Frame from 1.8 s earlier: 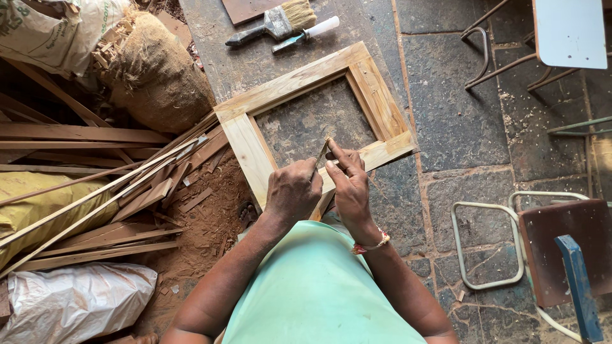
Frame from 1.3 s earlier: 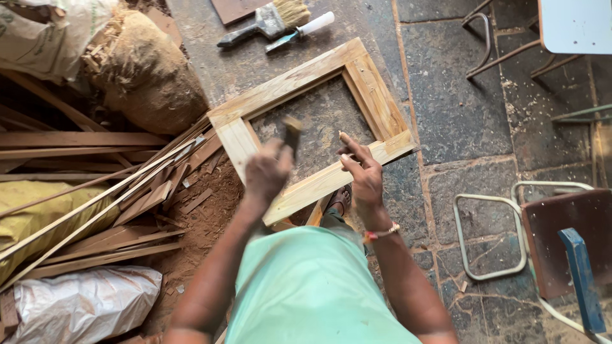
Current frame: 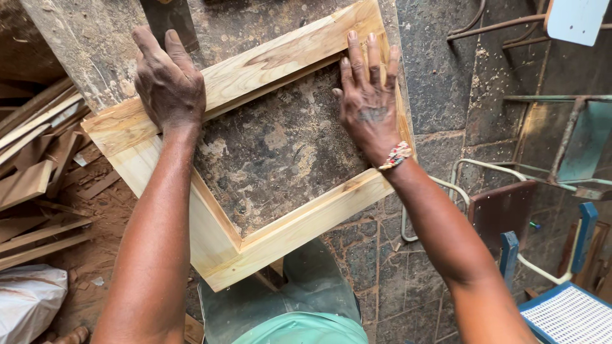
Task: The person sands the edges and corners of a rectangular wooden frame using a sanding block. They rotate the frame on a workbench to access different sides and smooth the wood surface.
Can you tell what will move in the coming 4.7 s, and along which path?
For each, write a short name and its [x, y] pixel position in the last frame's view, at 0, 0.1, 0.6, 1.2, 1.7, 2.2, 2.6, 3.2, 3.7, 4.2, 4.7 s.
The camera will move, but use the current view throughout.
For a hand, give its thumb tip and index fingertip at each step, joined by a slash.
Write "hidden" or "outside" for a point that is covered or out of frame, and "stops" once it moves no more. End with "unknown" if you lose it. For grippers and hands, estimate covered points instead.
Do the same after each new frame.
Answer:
right hand: [338, 88]/[346, 61] [345, 89]/[347, 68] [347, 86]/[345, 58] [347, 83]/[345, 63] [342, 92]/[350, 66] [323, 93]/[336, 66] [321, 92]/[337, 61] [279, 118]/[284, 87] [294, 100]/[316, 120] [288, 116]/[324, 131] [290, 107]/[322, 125]

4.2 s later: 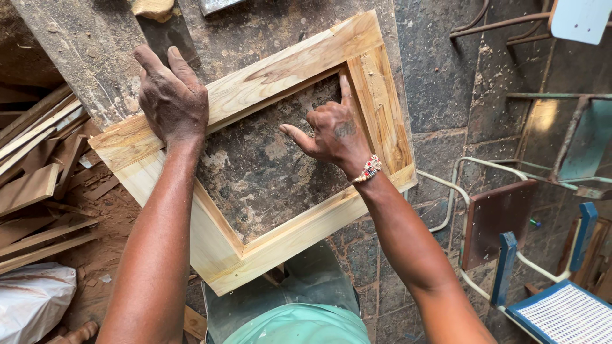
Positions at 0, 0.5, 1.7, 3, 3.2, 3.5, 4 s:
left hand: [169, 53]/[148, 46] [171, 51]/[155, 50] [170, 51]/[160, 53] stops
right hand: [288, 126]/[323, 140] [290, 116]/[322, 133] [211, 24]/outside [353, 104]/[348, 76] [358, 100]/[348, 73] [361, 106]/[348, 78] [363, 99]/[348, 67]

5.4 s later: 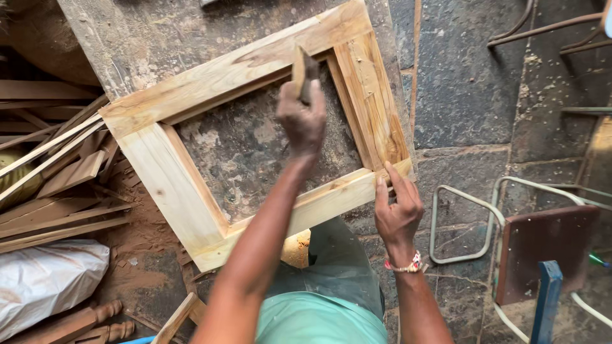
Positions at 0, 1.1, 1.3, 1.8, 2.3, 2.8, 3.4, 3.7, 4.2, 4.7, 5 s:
flat metal scraper blade with wood putty: [305, 74] [315, 54] [311, 58] [315, 60] [333, 54] [288, 160] [213, 254] [207, 254] [150, 153] [180, 143] hidden
left hand: [311, 85]/[308, 90] [321, 59]/[314, 49] [320, 61]/[310, 57] [325, 63]/[317, 58] [333, 63]/[328, 48] [306, 170]/[305, 172] [222, 272]/[228, 265] [214, 271]/[220, 263] [164, 164]/[164, 158] [185, 143]/[182, 136] [228, 142]/[225, 145]
right hand: [382, 180]/[389, 163] [392, 194]/[399, 179] [394, 203]/[401, 190] [390, 208]/[395, 193] [393, 207]/[398, 192] [368, 212]/[371, 196] [243, 261]/[211, 249] [235, 267]/[200, 261] [270, 245]/[249, 234] [265, 213]/[233, 223] [267, 202]/[236, 219]

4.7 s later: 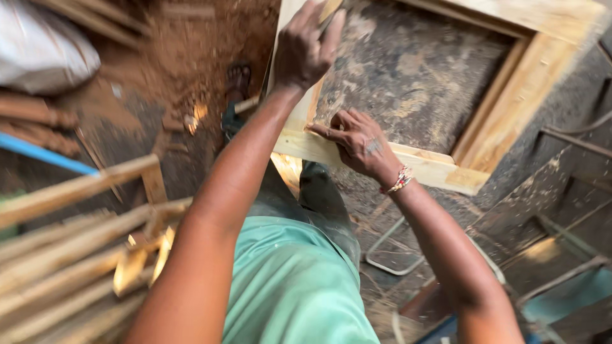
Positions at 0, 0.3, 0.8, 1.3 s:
left hand: [337, 16]/[332, 6] [341, 47]/[332, 48] [348, 57]/[340, 57] [343, 62]/[336, 60]
right hand: [337, 138]/[308, 126] [345, 130]/[309, 124] [357, 125]/[318, 126] [352, 122]/[311, 123]

